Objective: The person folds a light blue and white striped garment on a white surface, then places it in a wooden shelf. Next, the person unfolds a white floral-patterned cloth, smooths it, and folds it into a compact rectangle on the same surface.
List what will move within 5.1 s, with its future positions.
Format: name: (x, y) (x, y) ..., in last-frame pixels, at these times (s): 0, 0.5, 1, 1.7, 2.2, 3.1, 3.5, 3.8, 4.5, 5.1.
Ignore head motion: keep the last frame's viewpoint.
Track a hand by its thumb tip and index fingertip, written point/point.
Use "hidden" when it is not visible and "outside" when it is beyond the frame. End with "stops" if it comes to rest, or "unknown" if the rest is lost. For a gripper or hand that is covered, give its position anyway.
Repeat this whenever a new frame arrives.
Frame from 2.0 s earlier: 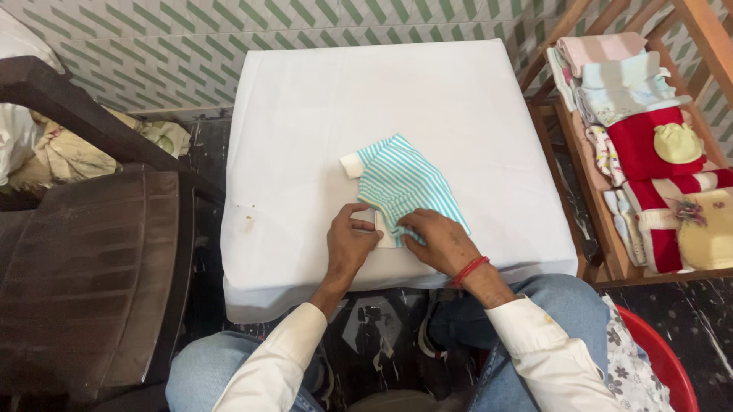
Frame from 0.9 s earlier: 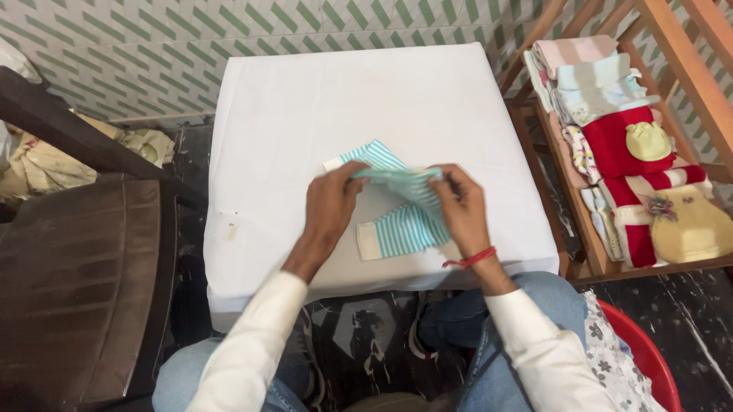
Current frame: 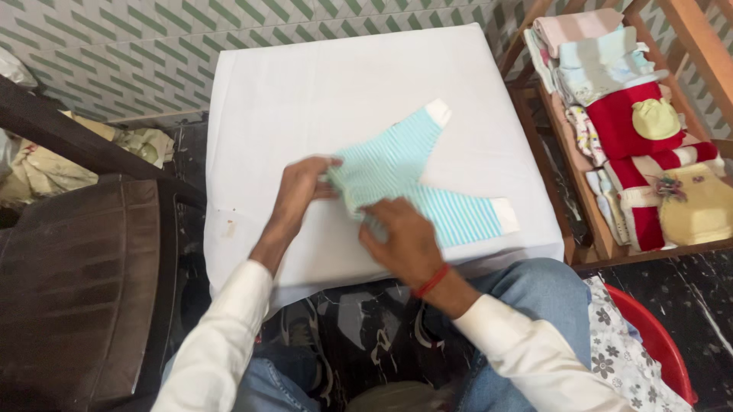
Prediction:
light blue and white striped baby pants: (401, 185) (384, 196) (387, 191) stops
left hand: (327, 163)/(342, 163) (316, 199)/(318, 186) (358, 210)/(333, 180) (360, 215)/(335, 183) (349, 215)/(335, 185) (358, 225)/(346, 192) (362, 225)/(348, 192) (366, 229)/(353, 194) (376, 234)/(364, 198) (383, 243)/(370, 204)
right hand: (361, 226)/(361, 209) (337, 257)/(330, 245) (357, 236)/(366, 197) (356, 237)/(366, 189) (368, 232)/(387, 190) (381, 236)/(403, 195) (403, 228)/(430, 191) (385, 248)/(404, 206) (396, 247)/(418, 205) (439, 220)/(483, 199)

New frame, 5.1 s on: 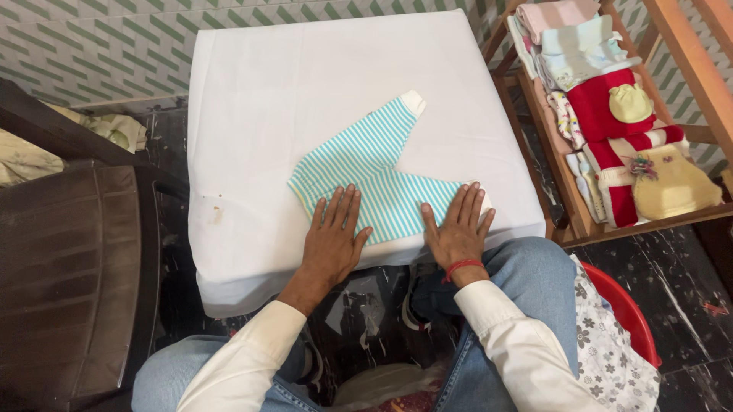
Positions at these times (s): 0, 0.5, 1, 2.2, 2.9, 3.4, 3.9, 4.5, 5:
left hand: (370, 230)/(356, 192) (352, 203)/(333, 172) (334, 188)/(311, 163) (335, 189)/(311, 163) (333, 190)/(310, 163) (333, 189)/(308, 163) (333, 193)/(303, 163) stops
right hand: (425, 206)/(468, 186) (347, 217)/(352, 169) (331, 186)/(329, 148) (358, 143)/(366, 115) (460, 95)/(496, 69) (441, 105)/(482, 70) (320, 194)/(313, 157) (377, 134)/(387, 105) (355, 186)/(350, 152)

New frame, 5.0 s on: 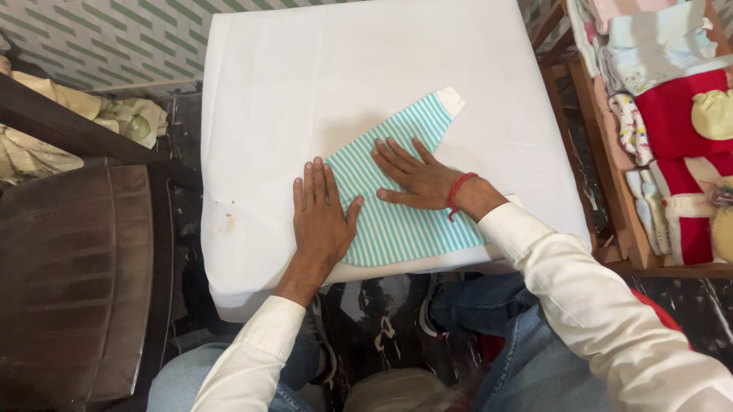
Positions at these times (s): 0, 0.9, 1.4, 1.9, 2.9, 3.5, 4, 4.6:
left hand: (359, 198)/(323, 166) (360, 194)/(336, 165) (361, 197)/(334, 166) (355, 192)/(328, 163) (353, 193)/(327, 162) (353, 194)/(326, 164) (361, 197)/(340, 165) (359, 202)/(341, 167)
right hand: (381, 197)/(377, 155) (358, 207)/(351, 158) (411, 134)/(426, 96) (361, 204)/(359, 155) (390, 162)/(392, 120) (411, 133)/(426, 94) (373, 200)/(370, 153) (383, 180)/(393, 129)

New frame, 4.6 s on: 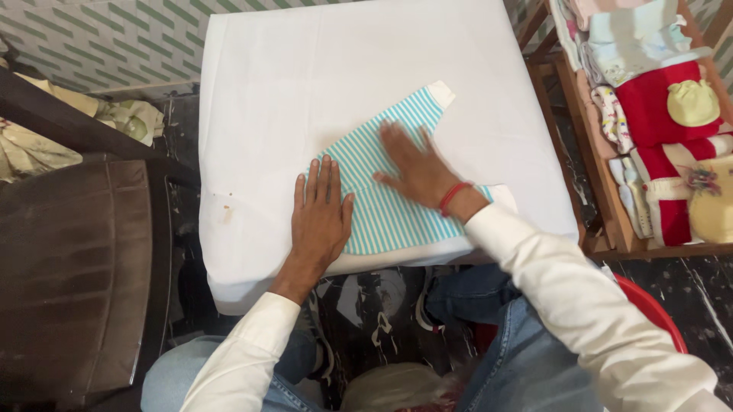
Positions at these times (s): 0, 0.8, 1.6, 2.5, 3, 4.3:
light blue and white striped baby pants: (393, 179) (396, 179) (395, 174) (395, 177) (396, 177) (376, 144)
left hand: (351, 198)/(333, 164) (357, 211)/(341, 176) (359, 216)/(344, 180) (345, 255)/(343, 241) (338, 242)/(339, 235) (323, 178)/(311, 155)
right hand: (374, 176)/(382, 127) (366, 226)/(382, 170) (466, 182)/(510, 164) (515, 233)/(508, 211) (503, 186)/(502, 171) (439, 108)/(431, 85)

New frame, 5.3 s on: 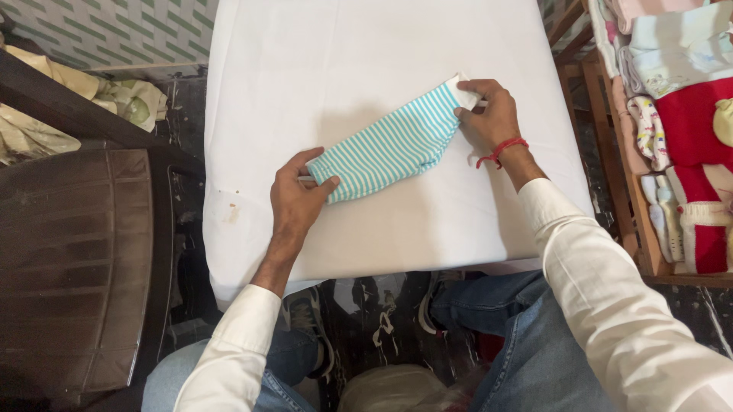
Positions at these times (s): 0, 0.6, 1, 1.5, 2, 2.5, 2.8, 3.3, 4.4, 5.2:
left hand: (337, 182)/(321, 149) (334, 182)/(317, 153) (335, 181)/(313, 163) (371, 182)/(349, 145) (372, 204)/(347, 164) (369, 202)/(348, 165) (371, 202)/(348, 164) (372, 194)/(346, 160) stops
right hand: (459, 115)/(464, 89) (458, 114)/(460, 89) (458, 120)/(462, 93) (398, 140)/(399, 109) (348, 198)/(360, 145) (398, 146)/(411, 110) (421, 129)/(436, 93) (399, 165)/(395, 129) (410, 163)/(405, 120) (458, 113)/(495, 88)

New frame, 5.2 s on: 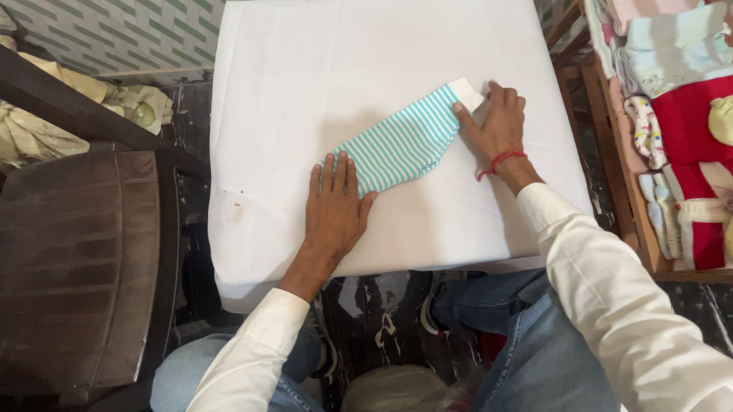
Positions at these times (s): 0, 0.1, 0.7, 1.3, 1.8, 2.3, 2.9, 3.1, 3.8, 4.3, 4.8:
light blue and white striped baby pants: (399, 144) (398, 142) (393, 145) (373, 157) (370, 158) stops
left hand: (372, 193)/(347, 161) (372, 193)/(347, 161) (373, 190)/(355, 162) (394, 194)/(381, 164) (395, 195)/(383, 163) (395, 192)/(379, 159) (399, 194)/(386, 159) (399, 195)/(387, 160) (394, 191)/(385, 159) (333, 172)/(312, 160) (332, 174)/(313, 169)
right hand: (455, 110)/(493, 85) (455, 112)/(485, 103) (438, 106)/(454, 82) (406, 166)/(397, 145) (401, 154)/(401, 148) (398, 161)/(393, 158) (386, 165)/(389, 124) (386, 167)/(391, 125) (390, 172)/(400, 115) (401, 170)/(397, 157) (387, 168)/(387, 162)

